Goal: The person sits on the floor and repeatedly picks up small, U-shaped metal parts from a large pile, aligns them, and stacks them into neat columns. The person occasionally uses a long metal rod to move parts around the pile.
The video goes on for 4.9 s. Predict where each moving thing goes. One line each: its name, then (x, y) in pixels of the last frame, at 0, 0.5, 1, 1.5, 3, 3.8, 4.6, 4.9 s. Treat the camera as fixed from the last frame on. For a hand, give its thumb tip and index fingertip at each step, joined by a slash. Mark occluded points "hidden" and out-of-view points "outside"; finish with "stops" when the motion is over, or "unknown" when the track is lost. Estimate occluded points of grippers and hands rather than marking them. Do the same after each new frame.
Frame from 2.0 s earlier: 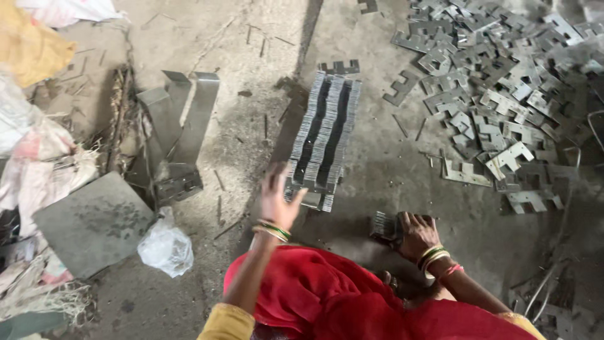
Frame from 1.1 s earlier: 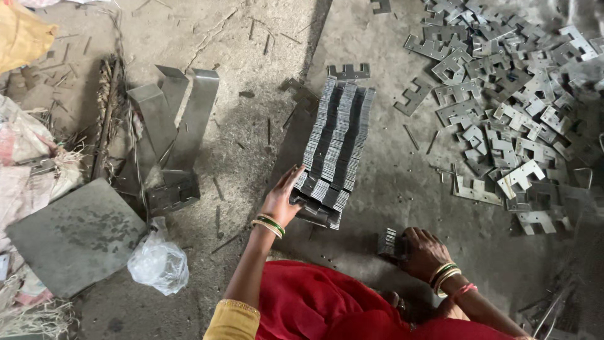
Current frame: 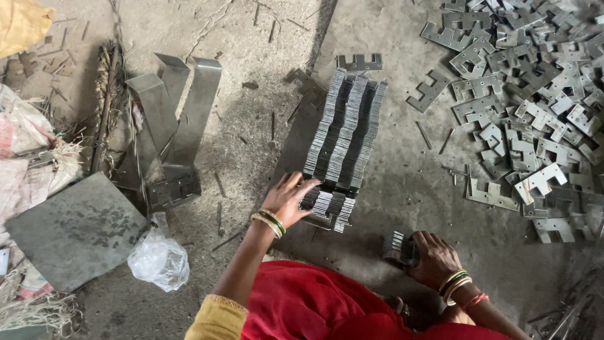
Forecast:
small bundle of E-shaped metal plates: (404, 248) (404, 250) (403, 250) (403, 248) (339, 171) (338, 206) (321, 210) (326, 203)
short row of aligned E-shaped metal plates: (327, 203) (329, 204) (327, 205) (324, 191) (327, 187) hidden hidden hidden
left hand: (310, 212)/(316, 180) (307, 211)/(317, 183) (314, 217)/(293, 185) (314, 205)/(287, 155) (298, 186)/(296, 172) (296, 170)/(301, 167) (292, 166)/(294, 156) (289, 170)/(301, 169)
right hand: (406, 264)/(412, 237) (408, 269)/(412, 238) (407, 268)/(412, 240) (409, 266)/(413, 236) (355, 193)/(354, 178) (371, 193)/(370, 195) (342, 235)/(335, 216) (331, 230)/(315, 209)

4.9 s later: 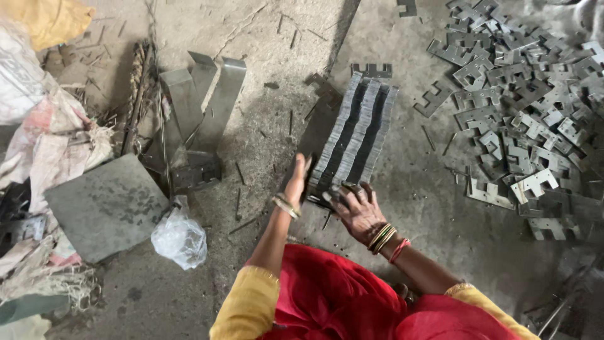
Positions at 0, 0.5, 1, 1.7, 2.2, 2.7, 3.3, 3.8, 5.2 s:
long bent metal rod with hooked ends: (576, 283) (576, 283) (576, 283) (576, 283) outside outside outside (571, 239) (576, 190)
heap of loose E-shaped metal plates: (514, 107) (514, 107) (514, 107) (514, 107) (514, 107) (514, 107) (514, 107) (513, 106) (504, 117)
left hand: (302, 160)/(311, 163) (314, 179)/(308, 167) (306, 188)/(307, 179) (298, 187)/(297, 181) (320, 202)/(306, 191) (409, 245)/(401, 224) (392, 236)/(388, 218) (388, 247)/(387, 227) (397, 250)/(398, 234)
right hand: (340, 216)/(326, 196) (330, 210)/(322, 180) (321, 232)/(328, 187) (394, 225)/(395, 216) (582, 300)/(603, 303) outside (556, 296)/(579, 286) (514, 265)/(529, 261) (507, 230)/(539, 221)

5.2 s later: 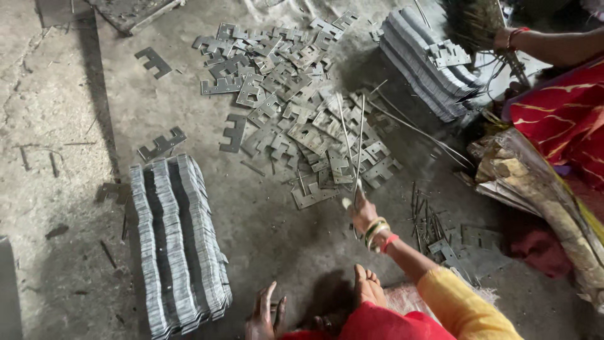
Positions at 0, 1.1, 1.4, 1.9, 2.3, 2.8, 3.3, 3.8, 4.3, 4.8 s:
long bent metal rod with hooked ends: (355, 156) (419, 156) (371, 201) (384, 154) (338, 110) (335, 37) (316, 46) (321, 128) (340, 212) (367, 242)
heap of loose E-shaped metal plates: (294, 109) (298, 115) (284, 122) (288, 120) (282, 116) (272, 110) (274, 114) (274, 117) (283, 165) (285, 190)
left hand: (282, 299)/(273, 283) (283, 308)/(269, 289) (283, 308)/(269, 289) (280, 306)/(267, 288) (276, 298)/(264, 283) (274, 286)/(264, 274) (271, 287)/(263, 276) (270, 292)/(263, 279) (272, 305)/(263, 289) (269, 322)/(257, 308)
right hand: (347, 204)/(359, 182) (404, 188)/(410, 180) (368, 256)/(379, 227) (379, 184)/(388, 168) (344, 148)/(354, 135) (336, 69)/(352, 61) (318, 77)/(327, 70) (335, 172)/(340, 152) (365, 275)/(370, 242) (394, 279)/(396, 255)

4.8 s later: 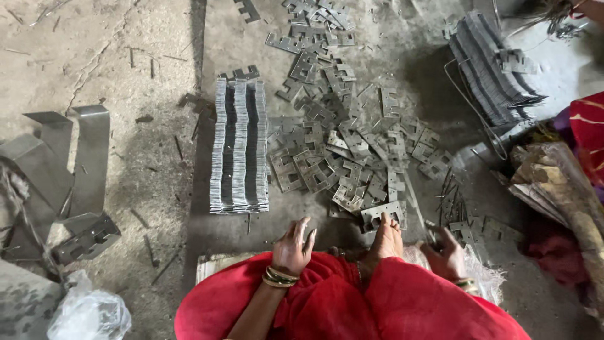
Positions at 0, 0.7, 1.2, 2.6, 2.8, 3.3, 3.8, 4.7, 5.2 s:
long bent metal rod with hooked ends: (412, 196) (447, 162) stops
loose handful of E-shaped metal plates: hidden hidden hidden hidden (292, 244) (285, 236) (281, 236) (292, 246) (295, 231)
left hand: (314, 231)/(308, 217) (298, 216)/(289, 204) (288, 230)/(285, 221) (277, 221)/(286, 222) (274, 217)/(284, 222) (264, 218)/(280, 221) (280, 231)/(279, 225) (282, 228)/(283, 231) (288, 219)/(286, 219)
right hand: (423, 242)/(431, 223) (331, 181)/(329, 174) (300, 175)/(306, 164) (309, 194)/(301, 187) (286, 199)/(278, 194) (300, 202)/(283, 189) (312, 199)/(292, 192) (339, 157)/(345, 138) (350, 170)/(351, 164)

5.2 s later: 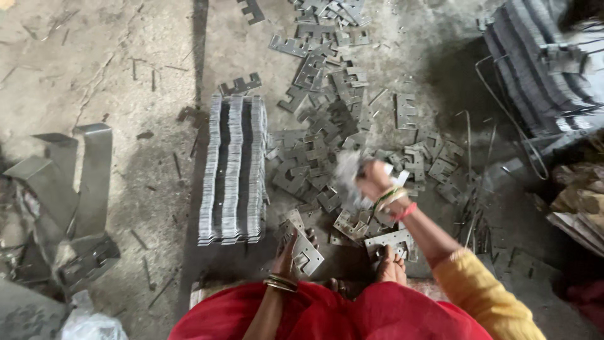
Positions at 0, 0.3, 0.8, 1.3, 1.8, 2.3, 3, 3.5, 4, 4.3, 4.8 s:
loose handful of E-shaped metal plates: (301, 246) (315, 245) (314, 242) (310, 252) (315, 238) (318, 242) (319, 242) (308, 245) (314, 242) stops
left hand: (293, 234)/(293, 230) (291, 230)/(296, 227) (294, 226)/(313, 228) (289, 230)/(310, 232) (298, 223)/(317, 225) (292, 226)/(307, 228) (290, 223)/(319, 225) (277, 225)/(313, 225) (286, 222)/(321, 225) (286, 221)/(325, 227) (285, 224)/(317, 224)
right hand: (361, 183)/(362, 175) (359, 201)/(355, 184) (354, 212)/(342, 205) (350, 183)/(352, 177) (399, 238)/(384, 225) (367, 237)/(355, 215) (362, 229)/(347, 214) (354, 210)/(339, 203) (391, 208)/(376, 205) (389, 209)/(373, 206) (379, 194)/(362, 191)

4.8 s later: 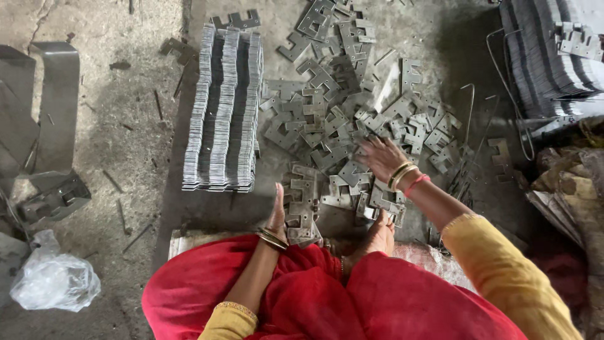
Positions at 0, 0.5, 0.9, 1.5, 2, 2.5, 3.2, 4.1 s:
loose handful of E-shaped metal plates: (301, 204) (306, 202) (308, 199) (327, 204) (315, 199) (311, 196) (311, 201) (303, 198)
left hand: (275, 183)/(307, 186) (281, 180)/(311, 184) (287, 181)/(306, 183) (312, 183)/(323, 186) (308, 189)/(316, 192) (307, 188)/(320, 190) (302, 189)/(306, 194) (285, 183)/(309, 184)
right hand: (373, 162)/(355, 157) (365, 172)/(364, 160) (392, 184)/(401, 174) (380, 192)/(380, 176) (381, 186)/(383, 168) (390, 206)/(383, 194) (360, 192)/(364, 182) (370, 197)/(359, 172)

